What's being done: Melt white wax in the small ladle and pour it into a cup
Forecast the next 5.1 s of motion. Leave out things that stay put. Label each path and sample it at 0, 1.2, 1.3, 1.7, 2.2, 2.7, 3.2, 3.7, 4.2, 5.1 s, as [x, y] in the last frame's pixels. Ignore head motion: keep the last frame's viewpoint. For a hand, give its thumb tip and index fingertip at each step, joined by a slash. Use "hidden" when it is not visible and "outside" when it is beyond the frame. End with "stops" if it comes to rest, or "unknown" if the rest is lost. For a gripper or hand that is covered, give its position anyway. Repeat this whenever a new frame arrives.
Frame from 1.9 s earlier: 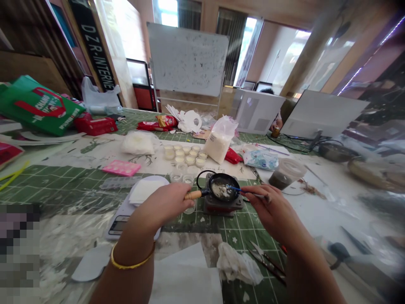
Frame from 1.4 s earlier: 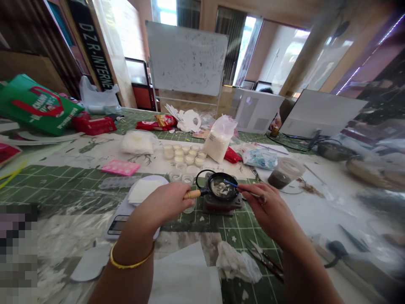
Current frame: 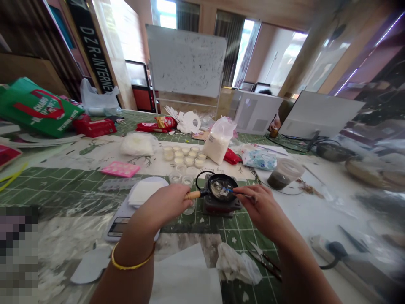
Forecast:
thin blue stirring tool: [235, 193] [239, 194] [241, 192] [238, 190] [237, 188] [237, 196] [238, 194] [229, 192] [237, 200] [246, 182]
left hand: [190, 201]/[184, 204] [190, 201]/[185, 204] [190, 201]/[185, 204] [193, 202]/[184, 204] [198, 197]/[186, 203] [193, 201]/[186, 203] [195, 197]/[184, 203] [197, 196]/[186, 203] stops
right hand: [242, 196]/[235, 192] [244, 195]/[237, 193] [243, 194]/[237, 191] [240, 193]/[235, 189] [238, 190]/[234, 185] [238, 196]/[232, 193] [238, 196]/[232, 194] [238, 197]/[231, 194] [237, 198]/[230, 196] [249, 178]/[244, 179]

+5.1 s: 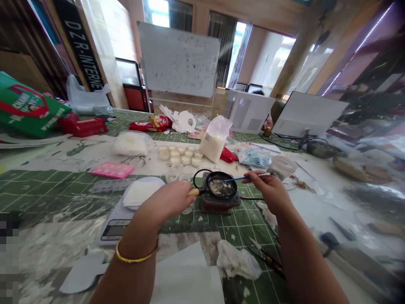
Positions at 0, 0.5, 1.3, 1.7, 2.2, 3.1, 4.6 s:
thin blue stirring tool: [244, 178] [238, 184] [250, 177] [254, 187] [235, 185] [237, 183] [245, 186]
right hand: [246, 174]/[242, 176] [249, 175]/[248, 181] [258, 171]/[256, 178] [256, 185]/[254, 189] [241, 187]/[238, 186] [240, 187]/[236, 185] [249, 187]/[244, 186]

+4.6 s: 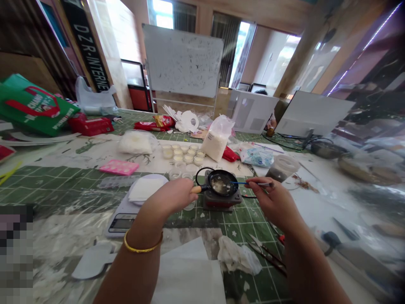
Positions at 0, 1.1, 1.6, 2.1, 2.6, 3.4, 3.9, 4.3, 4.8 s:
thin blue stirring tool: [246, 183] [239, 187] [232, 189] [239, 183] [235, 183] [241, 187] stops
right hand: [250, 184]/[245, 183] [241, 187]/[235, 185] [235, 190]/[229, 187] [241, 184]/[235, 181] [237, 183]/[231, 180] [245, 187]/[238, 184] stops

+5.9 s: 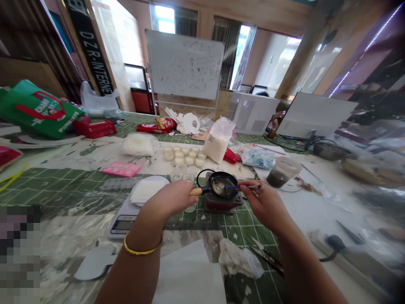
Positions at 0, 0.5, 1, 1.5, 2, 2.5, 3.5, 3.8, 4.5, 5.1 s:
thin blue stirring tool: [242, 187] [238, 186] [233, 191] [234, 190] [236, 184] [237, 184] [239, 188] [235, 192] [234, 187] [243, 184]
left hand: [198, 198]/[188, 201] [199, 199]/[190, 200] [201, 197]/[191, 202] [201, 197]/[191, 201] [202, 197]/[192, 202] [202, 197]/[191, 202] [205, 195]/[192, 203] [199, 183]/[196, 186] [204, 193]/[191, 201] [205, 200]/[194, 203]
right hand: [244, 186]/[238, 185] [240, 188]/[235, 185] [236, 191]/[231, 188] [237, 190]/[232, 187] [238, 187]/[233, 184] [239, 187]/[234, 183] [239, 189]/[234, 186] [237, 196]/[230, 191] [239, 194]/[232, 189] [246, 185]/[241, 184]

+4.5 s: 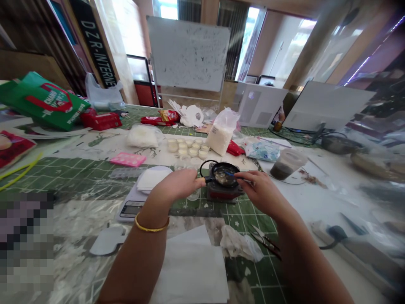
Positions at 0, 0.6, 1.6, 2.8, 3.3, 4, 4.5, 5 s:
small black ladle with wooden handle: [222, 176] [224, 175] [228, 178] [228, 178] [228, 178] [228, 178] [228, 178] [233, 178]
thin blue stirring tool: [237, 177] [249, 175] [255, 181] [268, 181] [255, 182] [272, 205] [262, 216] [262, 216]
white paper sheet: [189, 274] [189, 274] [176, 275] [180, 270] [180, 273] [181, 273] stops
left hand: [207, 181]/[195, 189] [208, 188]/[197, 190] [225, 218]/[221, 220] [196, 291]/[210, 248] outside/[208, 267] [190, 284]/[200, 242] [193, 182]/[188, 173] [210, 180]/[203, 187]
right hand: [242, 182]/[235, 179] [249, 175]/[243, 174] [252, 179]/[247, 177] [269, 180]/[264, 178] [266, 177]/[260, 178] [277, 210]/[267, 203] [274, 223]/[258, 218] [246, 226]/[238, 217]

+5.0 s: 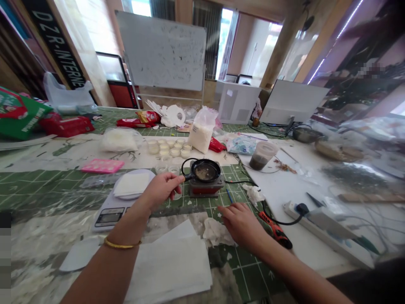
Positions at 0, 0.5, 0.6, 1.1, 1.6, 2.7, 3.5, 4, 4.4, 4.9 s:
small black ladle with wooden handle: [203, 171] [207, 172] [206, 172] [203, 172] [179, 168] [141, 181] [145, 182] [137, 185] [137, 186] [143, 183]
left hand: [186, 177]/[182, 184] [185, 174]/[182, 180] [185, 174]/[182, 182] [185, 174]/[182, 183] [161, 173]/[157, 182] [134, 189]/[132, 197] [142, 192]/[142, 200] [139, 193]/[138, 201] [140, 193]/[139, 201] [143, 193]/[141, 200]
right hand: [225, 216]/[218, 208] [205, 204]/[193, 190] [202, 204]/[191, 190] [197, 199]/[188, 186] [208, 188]/[200, 176] [194, 202]/[200, 177] [209, 216]/[215, 193] [209, 214]/[214, 192] [208, 213]/[211, 194] [209, 212]/[211, 194]

